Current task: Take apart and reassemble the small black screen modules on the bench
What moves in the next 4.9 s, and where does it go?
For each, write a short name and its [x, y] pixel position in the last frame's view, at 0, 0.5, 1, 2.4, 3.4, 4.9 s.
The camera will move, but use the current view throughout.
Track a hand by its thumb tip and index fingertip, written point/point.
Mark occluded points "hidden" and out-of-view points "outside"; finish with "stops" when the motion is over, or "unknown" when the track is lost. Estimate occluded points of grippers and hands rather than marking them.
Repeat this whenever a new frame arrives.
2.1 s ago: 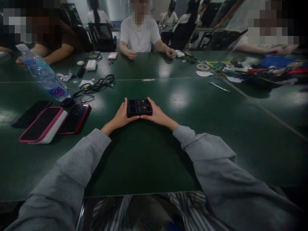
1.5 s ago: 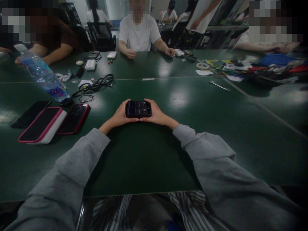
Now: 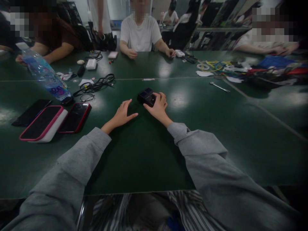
black module casing: [146, 100] [143, 98] [138, 100] [134, 97] [116, 93] [113, 97]
left hand: [138, 115]/[133, 100] [137, 115]/[134, 100] [138, 116]/[135, 100] [140, 105]/[133, 92] [122, 100]/[116, 89] [133, 107]/[136, 99]
right hand: [145, 105]/[154, 94] [144, 105]/[141, 99] [144, 103]/[141, 100] [152, 103]/[153, 93] [151, 103]/[152, 93] [155, 102]/[156, 93]

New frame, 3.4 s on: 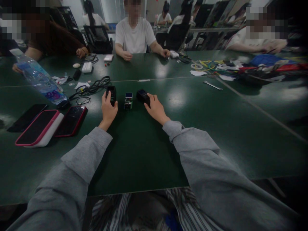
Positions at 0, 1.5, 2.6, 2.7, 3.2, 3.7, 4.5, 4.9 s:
black module casing: [144, 98] [149, 97] [147, 86] [142, 89] [139, 98] stops
left hand: [118, 102]/[112, 91] [129, 108]/[132, 100] [127, 108]/[130, 99] [127, 108]/[129, 99] [127, 108]/[130, 99] [127, 108]/[129, 99] [128, 104]/[128, 99] [120, 99]/[118, 102]
right hand: [146, 104]/[147, 94] [150, 103]/[151, 93] [146, 95]/[149, 82] [142, 97]/[144, 85] [138, 103]/[141, 94] [137, 102]/[139, 96] [136, 105]/[139, 96] [137, 105]/[139, 96]

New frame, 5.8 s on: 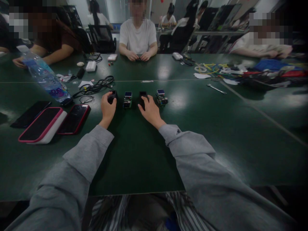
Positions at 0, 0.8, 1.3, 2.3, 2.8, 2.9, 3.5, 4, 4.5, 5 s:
circuit board with small screen: [162, 98] [162, 98] [162, 98] [162, 98] [162, 96] [160, 96] [157, 97] stops
left hand: [114, 99]/[112, 93] [115, 100]/[113, 93] [114, 100]/[113, 94] [131, 106]/[132, 101] [113, 95]/[115, 94] [108, 95]/[109, 93] [112, 99]/[111, 95] [111, 98]/[111, 95] stops
right hand: [140, 105]/[142, 97] [140, 105]/[142, 97] [140, 105]/[142, 97] [140, 106]/[142, 97] [154, 97]/[155, 90] [156, 97]/[160, 90] [155, 101]/[156, 93] stops

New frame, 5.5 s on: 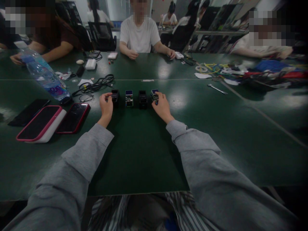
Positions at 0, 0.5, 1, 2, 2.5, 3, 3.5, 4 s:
circuit board with small screen: [155, 96] [155, 96] [155, 96] [213, 116] [272, 137] stops

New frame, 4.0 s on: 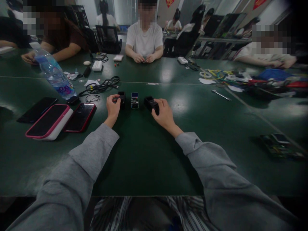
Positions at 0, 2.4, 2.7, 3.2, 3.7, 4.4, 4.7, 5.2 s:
black module casing: [152, 105] hidden [154, 121] [129, 124] stops
circuit board with small screen: [135, 101] [135, 101] [135, 101] [135, 101] [135, 101] [142, 105] stops
left hand: [119, 100]/[119, 96] [119, 100]/[119, 97] [119, 99]/[119, 97] [119, 99]/[120, 97] [120, 100]/[120, 97] [122, 100]/[122, 98] [123, 100]/[123, 98] [125, 100]/[125, 97]

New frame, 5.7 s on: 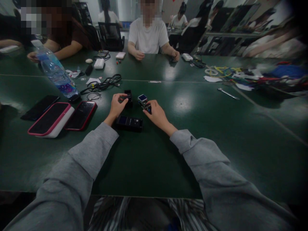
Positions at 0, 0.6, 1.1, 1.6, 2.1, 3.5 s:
circuit board with small screen: [145, 103] [146, 105] [146, 105] [146, 106] [146, 106] outside
right hand: [145, 110]/[146, 104] [145, 109]/[149, 107] [145, 109]/[148, 103] [145, 109]/[148, 101] [146, 109]/[146, 100] [245, 125]/[267, 107]

